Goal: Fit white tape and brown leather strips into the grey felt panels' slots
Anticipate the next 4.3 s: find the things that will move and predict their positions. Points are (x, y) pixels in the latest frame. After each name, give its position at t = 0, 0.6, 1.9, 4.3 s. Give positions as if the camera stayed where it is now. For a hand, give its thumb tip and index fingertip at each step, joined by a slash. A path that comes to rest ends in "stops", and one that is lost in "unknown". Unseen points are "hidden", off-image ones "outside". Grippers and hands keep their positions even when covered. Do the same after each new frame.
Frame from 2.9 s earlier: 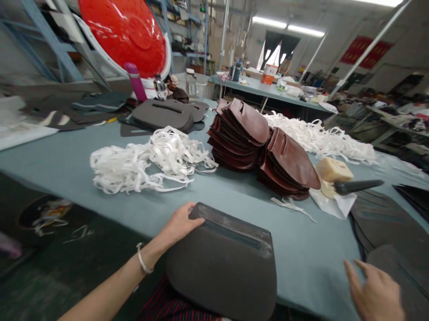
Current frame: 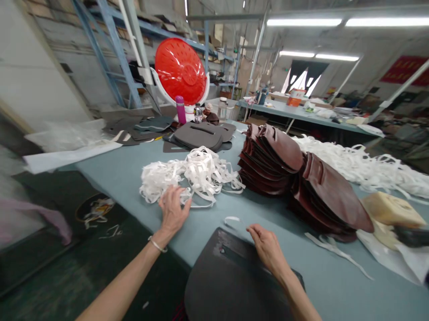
white tape strip: (235, 223) (258, 283) (255, 275) (243, 246)
left hand: (190, 200)/(189, 191) (237, 266)/(235, 274) (219, 253)/(218, 257) unknown
right hand: (249, 227)/(245, 235) (280, 294)/(280, 311) (289, 295)/(289, 307) (262, 268)/(260, 271)

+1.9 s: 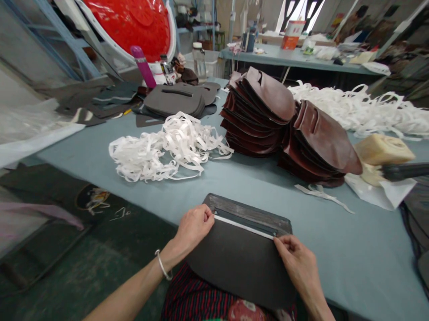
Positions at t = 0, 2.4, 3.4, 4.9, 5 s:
grey slotted panel: (240, 252) (226, 234) (224, 234) (235, 237) (235, 237)
white tape strip: (244, 227) (230, 207) (220, 204) (245, 216) (244, 216)
right hand: (277, 238)/(277, 246) (251, 221)/(250, 223) (242, 221)/(233, 214) (265, 248)/(257, 234) (265, 248)/(257, 235)

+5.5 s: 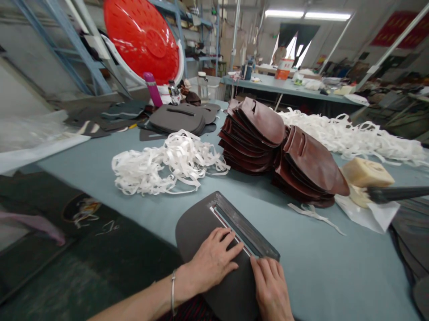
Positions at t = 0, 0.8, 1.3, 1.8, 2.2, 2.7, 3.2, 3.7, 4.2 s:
grey slotted panel: (225, 251) (228, 265) stops
white tape strip: (233, 235) (238, 245) stops
white tape strip: hidden hidden (212, 189) (233, 216) (241, 248) (240, 230) stops
left hand: (238, 267)/(245, 246) (177, 188)/(179, 180) (182, 167)/(188, 162) (232, 209)/(229, 211) (220, 236)/(218, 241) (211, 210)/(209, 214) (208, 209)/(206, 212) stops
right hand: (257, 272)/(250, 259) (195, 180)/(192, 181) (214, 173)/(215, 181) (235, 217)/(239, 227) (265, 257)/(265, 269) (274, 251)/(273, 260) (277, 248)/(276, 258) (280, 249)/(277, 257) (280, 251)/(278, 258)

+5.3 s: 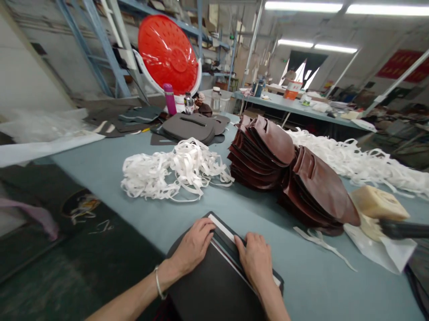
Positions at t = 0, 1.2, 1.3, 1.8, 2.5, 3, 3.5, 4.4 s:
grey slotted panel: (220, 275) (214, 284) (215, 283) (216, 290) (218, 288) (213, 282) (214, 282) (218, 289)
white tape strip: (235, 239) (246, 254) (246, 253) (233, 243) (237, 247) (244, 255) (244, 253) (234, 244)
left hand: (211, 235)/(219, 229) (213, 224)/(216, 226) (212, 227)/(216, 225) (211, 231)/(218, 224) (209, 227)/(212, 228) (205, 229)/(209, 230) (203, 229)/(208, 228) (207, 232)/(217, 225)
right hand: (238, 236)/(242, 242) (221, 230)/(216, 227) (220, 231)/(216, 229) (253, 268)/(245, 255) (264, 269)/(260, 267) (217, 223)/(216, 225) (218, 221)/(216, 223) (257, 274)/(251, 268)

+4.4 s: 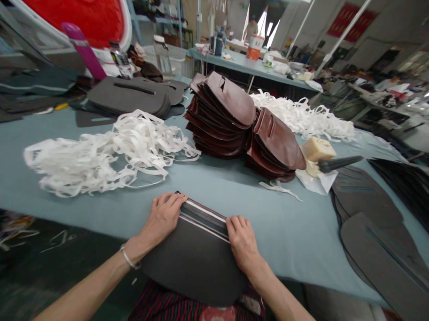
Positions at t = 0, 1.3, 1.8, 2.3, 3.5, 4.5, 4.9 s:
grey slotted panel: (198, 250) (195, 253) (196, 226) (203, 212) stops
white tape strip: (204, 228) (212, 231) (209, 221) (209, 220) (201, 221) stops
white tape strip: (207, 210) (209, 217) (218, 214) (141, 269) hidden hidden hidden
white tape strip: hidden hidden hidden hidden hidden (141, 185) (128, 186)
left hand: (179, 208)/(189, 199) (190, 222)/(201, 210) (190, 210)/(197, 203) (171, 192)/(181, 191) (121, 193)/(125, 194) (109, 185)/(121, 176) (107, 189)/(120, 181)
right hand: (230, 227)/(226, 224) (232, 229)/(229, 222) (221, 244)/(220, 241) unknown

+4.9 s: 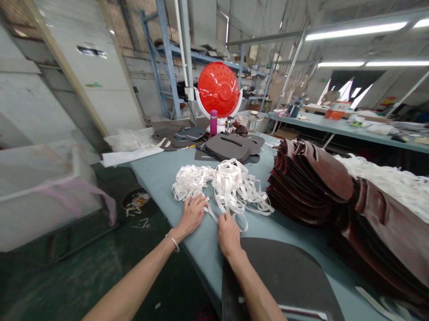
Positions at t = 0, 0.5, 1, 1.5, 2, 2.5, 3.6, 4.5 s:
white tape strip: (290, 309) (290, 309) (290, 309) (290, 309) (290, 309) (290, 309) (290, 309) (272, 276)
white tape strip: hidden outside outside outside outside outside outside (273, 297)
white tape strip: (213, 215) (278, 265) outside outside (267, 304) (267, 305) (269, 302) (267, 288)
left hand: (201, 211)/(209, 208) (218, 236)/(221, 224) (283, 293)/(290, 290) (246, 291)/(240, 296) (236, 267)/(234, 271) (232, 260)/(232, 265) (226, 287)/(250, 282) (247, 281)/(254, 267)
right hand: (222, 224)/(219, 224) (292, 286)/(290, 294) (289, 317)/outside outside outside outside outside (294, 314)/(288, 317)

